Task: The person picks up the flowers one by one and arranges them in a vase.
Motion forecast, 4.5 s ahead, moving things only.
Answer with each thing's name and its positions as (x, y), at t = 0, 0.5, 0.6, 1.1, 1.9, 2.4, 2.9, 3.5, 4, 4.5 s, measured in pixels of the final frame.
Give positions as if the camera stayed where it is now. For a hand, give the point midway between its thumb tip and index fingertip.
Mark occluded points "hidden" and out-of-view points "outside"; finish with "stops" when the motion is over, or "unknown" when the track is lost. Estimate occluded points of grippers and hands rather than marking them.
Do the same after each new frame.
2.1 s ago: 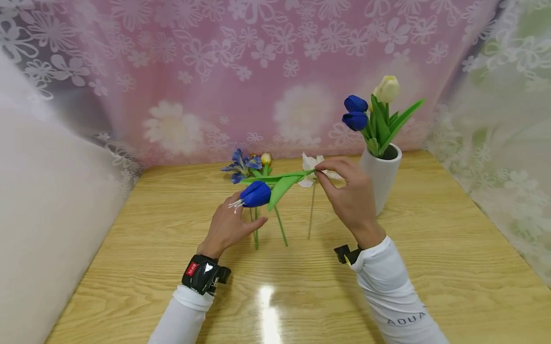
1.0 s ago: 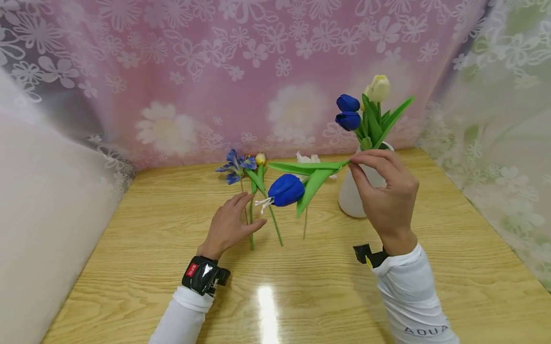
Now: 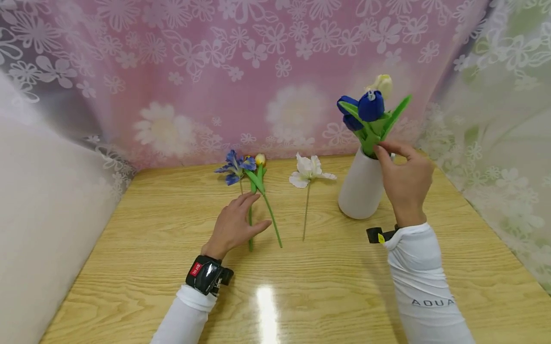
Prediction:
blue tulip with white stamens: (372, 114) (395, 131) (391, 134) stops
yellow-orange tulip: (262, 191) (262, 191) (262, 191) (262, 191) (262, 191) (262, 191) (258, 191) (259, 191) (267, 186) (258, 156)
left hand: (269, 208) (269, 211) (268, 211) (264, 212) (246, 215) (237, 219) (234, 218) (235, 218) (237, 218) (242, 217)
right hand: (380, 144) (387, 159) (386, 164) (346, 194) (287, 209) (273, 216) (271, 215) (276, 213) (285, 209) (292, 190)

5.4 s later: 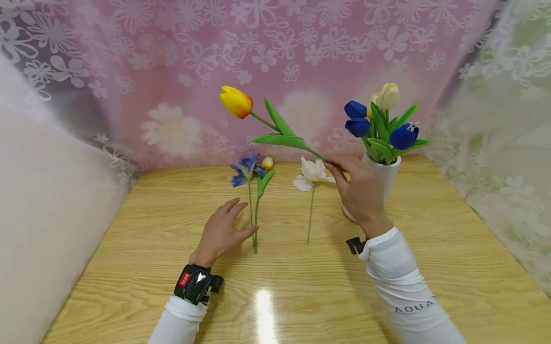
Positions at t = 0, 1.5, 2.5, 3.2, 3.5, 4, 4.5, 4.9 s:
yellow-orange tulip: (277, 130) (361, 100) (376, 124) stops
white iris: (313, 180) (313, 180) (313, 180) (313, 180) (313, 180) (314, 182) (306, 182) (289, 170)
right hand: (330, 163) (379, 145) (386, 182) (329, 206) (322, 210) (317, 210) (314, 214) (317, 200)

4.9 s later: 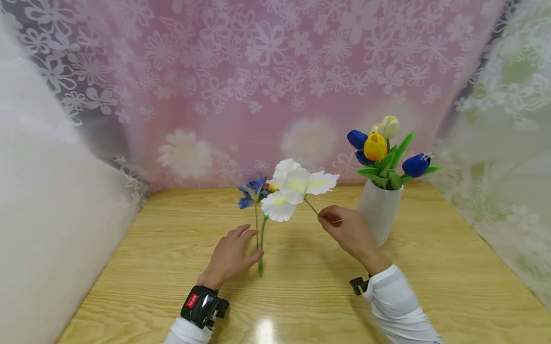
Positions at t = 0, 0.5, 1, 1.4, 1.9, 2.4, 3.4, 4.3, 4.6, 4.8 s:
white iris: (296, 190) (311, 176) (314, 180) (349, 164) (353, 163) (365, 158) (385, 150) (379, 160) (361, 173) (378, 158)
right hand: (323, 219) (342, 197) (354, 184) (368, 178) (378, 179) unknown

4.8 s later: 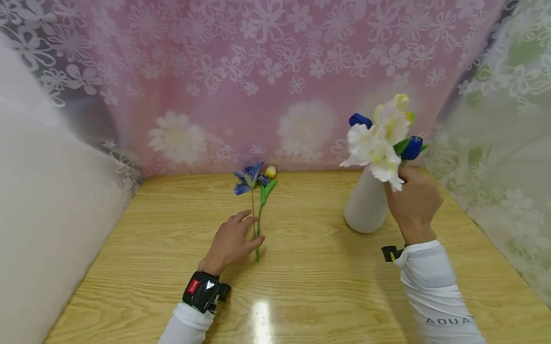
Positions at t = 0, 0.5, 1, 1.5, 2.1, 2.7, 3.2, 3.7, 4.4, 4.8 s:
white iris: (381, 144) (389, 158) stops
cream tulip with orange base: (264, 196) (264, 196) (264, 196) (264, 196) (263, 197) (265, 198) (276, 195) (267, 180) (264, 187) (269, 169)
left hand: (265, 228) (263, 229) (259, 228) (253, 229) (252, 232) (250, 233) (251, 233) (254, 234) (258, 233) (261, 233)
right hand: (395, 176) (397, 185) (338, 208) (284, 221) (262, 225) (265, 223) (285, 214) (299, 202) (310, 198) (331, 182)

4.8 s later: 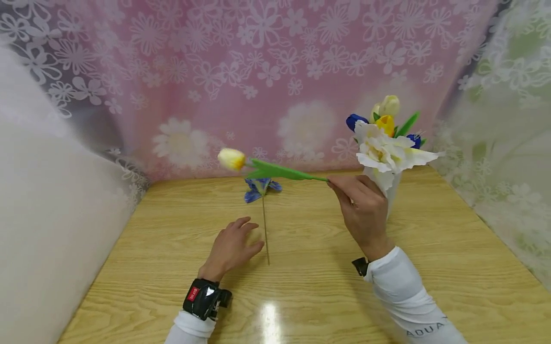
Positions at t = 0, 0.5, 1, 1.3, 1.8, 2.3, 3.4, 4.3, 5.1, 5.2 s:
cream tulip with orange base: (269, 170) (270, 190) (273, 173) (295, 148) (347, 111) (353, 117) (367, 151) (373, 147) stops
left hand: (264, 234) (265, 236) (262, 236) (262, 235) (261, 235) (260, 234) (262, 237) (261, 232) (250, 232) (250, 233)
right hand: (331, 181) (337, 172) (339, 165) (354, 155) (375, 146) (373, 149) (379, 170) (340, 201) (280, 217) (275, 219)

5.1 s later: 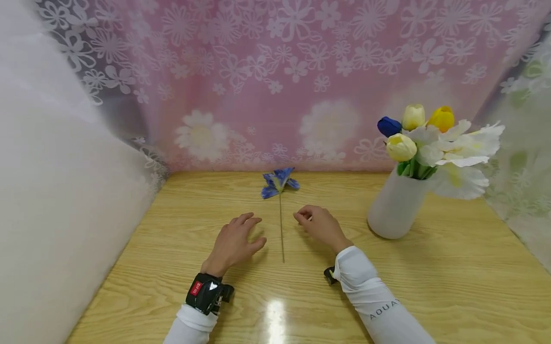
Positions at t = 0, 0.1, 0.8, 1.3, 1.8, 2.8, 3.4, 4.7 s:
blue iris: (280, 187) (280, 187) (279, 189) (276, 167) (283, 140) (315, 144) (308, 157) (376, 136)
left hand: (267, 229) (267, 230) (260, 231) (262, 233) (269, 232) (279, 232) stops
right hand: (298, 216) (293, 218) (282, 221) (286, 206) (310, 183) (364, 157) (363, 161) (401, 163)

